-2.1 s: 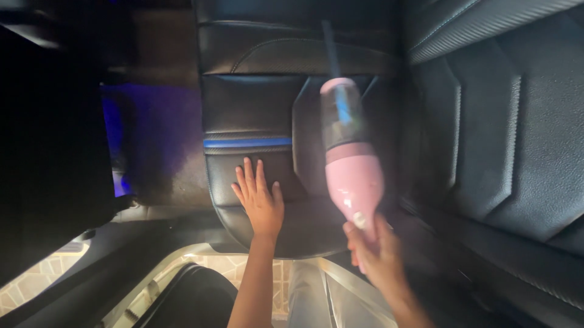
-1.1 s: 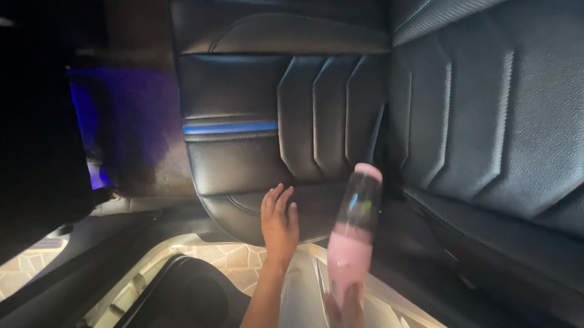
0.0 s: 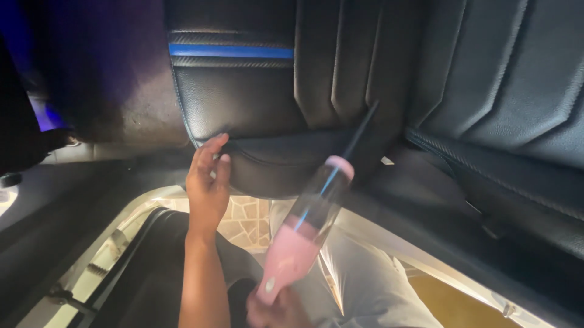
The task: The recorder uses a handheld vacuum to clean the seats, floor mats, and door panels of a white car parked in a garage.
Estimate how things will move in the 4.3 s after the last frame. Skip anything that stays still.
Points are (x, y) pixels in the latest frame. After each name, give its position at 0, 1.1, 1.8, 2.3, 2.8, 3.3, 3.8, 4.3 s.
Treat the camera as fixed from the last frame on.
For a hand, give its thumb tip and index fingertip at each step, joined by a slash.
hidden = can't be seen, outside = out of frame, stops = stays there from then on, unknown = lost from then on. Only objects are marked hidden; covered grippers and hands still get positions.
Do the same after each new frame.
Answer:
pink handheld vacuum: (301, 235) (327, 257) (281, 239) (282, 111) outside outside outside outside
left hand: (225, 156)/(225, 136) (345, 251)/(325, 222) (293, 233)/(266, 200) (241, 121)/(221, 104) (182, 40)/(133, 22) outside outside outside

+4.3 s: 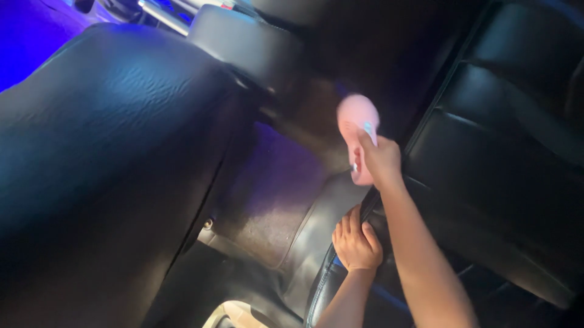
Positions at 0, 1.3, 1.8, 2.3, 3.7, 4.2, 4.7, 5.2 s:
pink handheld vacuum: (358, 120) (296, 227) (269, 229) (269, 215) hidden (394, 189) (355, 227) (366, 212)
black rubber floor mat: (265, 191) (265, 200) (266, 209) (265, 204) (268, 205) (272, 199) (266, 192) (266, 192)
left hand: (368, 222)/(357, 203) (283, 251)/(269, 249) (272, 255)/(252, 257) (266, 253)/(252, 257) (276, 258)/(266, 265) (279, 269)/(278, 270) (305, 262)/(298, 250) (358, 257)/(347, 244)
right hand: (358, 132)/(356, 148) (308, 242)/(324, 244) (290, 239)/(300, 233) (286, 229)/(295, 222) unknown

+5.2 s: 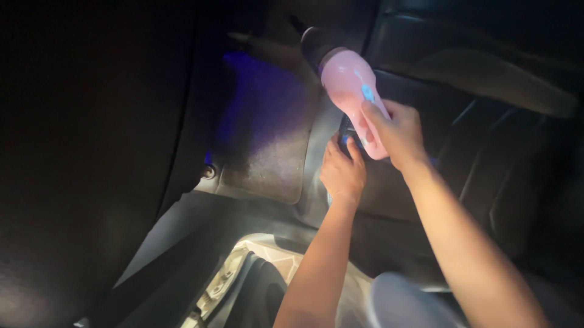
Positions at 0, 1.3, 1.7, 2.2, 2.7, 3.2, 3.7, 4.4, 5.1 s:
pink handheld vacuum: (345, 80) outside outside outside outside outside outside outside outside
black rubber floor mat: hidden outside outside outside outside outside (318, 10) (277, 133) (279, 133)
left hand: (351, 138)/(337, 133) (311, 12)/outside outside outside outside (342, 15)/(337, 29) (328, 88)/(328, 90) (292, 190)/(287, 197) (335, 99)/(332, 96)
right hand: (369, 104)/(366, 115) outside outside outside outside outside outside (311, 26)/(309, 23) outside

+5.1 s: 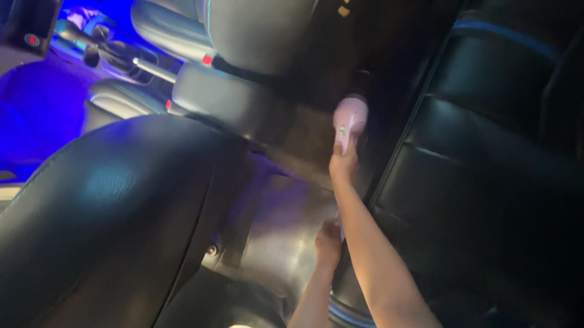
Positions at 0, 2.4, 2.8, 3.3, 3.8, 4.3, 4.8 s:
pink handheld vacuum: (350, 115) (362, 54) (324, 118) (326, 121) (325, 97) (343, 115) (335, 108)
right hand: (334, 142)/(348, 132) (355, 76)/(366, 69) (325, 139)/(330, 130) (329, 147)/(336, 135) (329, 119)/(336, 105) (341, 144)/(345, 134) (333, 134)/(338, 124)

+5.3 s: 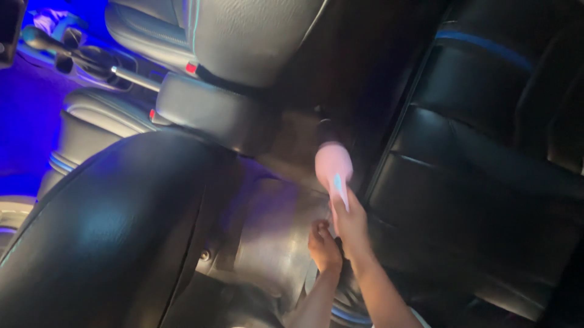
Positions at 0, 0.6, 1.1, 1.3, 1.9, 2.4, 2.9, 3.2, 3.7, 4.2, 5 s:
pink handheld vacuum: (333, 164) (393, 265) (400, 293) (352, 295) (249, 246) (255, 262) (270, 270) (283, 285) (291, 269) (297, 258) outside
black rubber floor mat: (269, 232) (269, 232) (269, 232) (269, 232) (269, 232) (269, 232) (269, 232) (269, 232) (269, 232) (278, 236) (269, 298)
left hand: (317, 225)/(322, 223) (275, 186)/(281, 189) (267, 250)/(266, 244) (275, 283)/(271, 278) outside outside outside outside outside (290, 293)/(284, 291) outside
right hand: (338, 196)/(337, 188) (469, 316)/(458, 322) outside outside (260, 266)/(263, 256) (263, 281)/(271, 272) (271, 288)/(282, 272) (286, 289)/(293, 292) (327, 269)/(322, 269) (331, 256)/(326, 262) outside

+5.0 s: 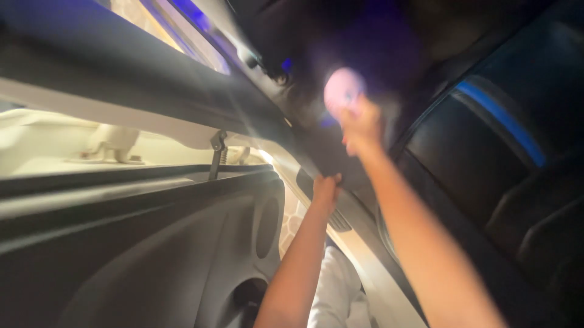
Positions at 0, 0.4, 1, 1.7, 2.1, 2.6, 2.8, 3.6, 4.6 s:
pink handheld vacuum: (344, 93) (362, 105) (369, 118) outside outside outside outside outside outside
black rubber floor mat: (333, 146) (321, 170) (308, 214) (324, 288) outside outside outside outside outside
left hand: (340, 174)/(337, 167) (334, 208)/(331, 200) (313, 285)/(311, 269) outside outside outside outside outside outside
right hand: (347, 105)/(349, 101) (375, 130)/(364, 132) (384, 164)/(373, 166) outside outside outside outside outside outside

